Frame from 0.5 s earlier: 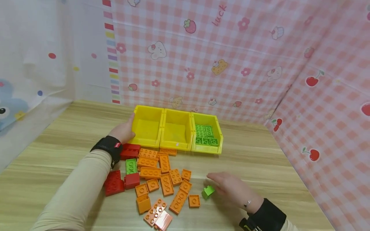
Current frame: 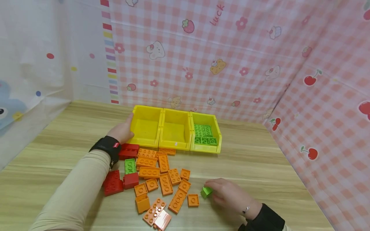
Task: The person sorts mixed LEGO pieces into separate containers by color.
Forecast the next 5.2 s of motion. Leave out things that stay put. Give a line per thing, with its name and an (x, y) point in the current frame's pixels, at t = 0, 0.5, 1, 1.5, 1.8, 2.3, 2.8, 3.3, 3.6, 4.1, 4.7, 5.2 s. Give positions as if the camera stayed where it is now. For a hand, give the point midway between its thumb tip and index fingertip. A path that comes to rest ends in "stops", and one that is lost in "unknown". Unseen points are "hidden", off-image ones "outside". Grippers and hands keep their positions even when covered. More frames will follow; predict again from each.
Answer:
small green square brick: (206, 192) (205, 187) (206, 153) (203, 131) (200, 132) hidden hidden hidden hidden hidden hidden hidden
left hand: (134, 122) (134, 122) (134, 123) (134, 122) (133, 122) (133, 123) (133, 122) (133, 122) (134, 122) (134, 122) (132, 128) (129, 167)
right hand: (206, 188) (204, 182) (204, 150) (202, 129) (200, 128) (197, 129) (197, 129) (212, 131) (214, 132) stops

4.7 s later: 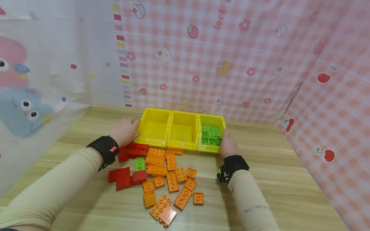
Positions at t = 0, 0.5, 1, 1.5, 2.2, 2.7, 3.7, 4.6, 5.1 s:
green rectangular brick: (140, 164) (140, 164) (143, 163) (142, 168) (199, 135) (215, 128) (214, 132) hidden hidden
left hand: (142, 129) (138, 164) (142, 166) (143, 164) (198, 136) (212, 126) (206, 131) (165, 170) (159, 170)

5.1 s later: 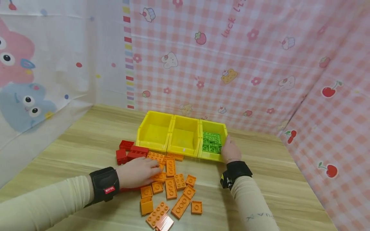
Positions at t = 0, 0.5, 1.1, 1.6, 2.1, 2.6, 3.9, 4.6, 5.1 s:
flat orange rectangular brick: (161, 176) (161, 177) (159, 181) (160, 180) (191, 145) (190, 144) (191, 147) (187, 146) (187, 146)
left hand: (159, 175) (163, 176) (161, 175) (162, 178) (187, 145) (185, 142) (187, 145) (166, 159) (160, 168)

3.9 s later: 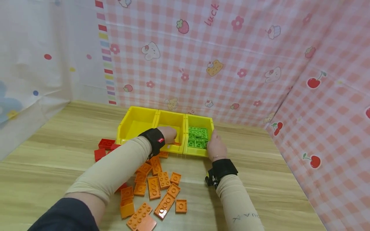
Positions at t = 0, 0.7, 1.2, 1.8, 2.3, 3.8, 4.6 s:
orange eight-stud brick: hidden hidden (146, 157) (155, 159) (175, 140) (176, 143) (173, 143)
left hand: (172, 142) (149, 157) (143, 167) (154, 158) (172, 137) (174, 140) (152, 169)

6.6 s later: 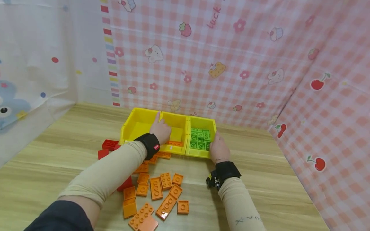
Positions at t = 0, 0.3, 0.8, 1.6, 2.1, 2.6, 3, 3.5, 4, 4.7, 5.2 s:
flat orange rectangular brick: hidden hidden hidden hidden (151, 156) (155, 153) (163, 136) hidden hidden hidden (163, 137)
left hand: (167, 135) (165, 137) (163, 138) (153, 153) (150, 157) (155, 152) (162, 136) (165, 135) (163, 141) (162, 142) (160, 150)

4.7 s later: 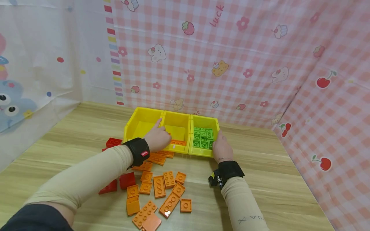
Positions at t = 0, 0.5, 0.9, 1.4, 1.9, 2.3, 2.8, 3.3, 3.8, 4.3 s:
flat orange rectangular brick: (143, 166) (143, 166) (144, 167) (145, 167) (149, 158) (167, 135) (181, 133) (180, 139) stops
left hand: (165, 141) (163, 149) (149, 162) (146, 166) (155, 157) (170, 135) (177, 131) (176, 135) (176, 134) (173, 135)

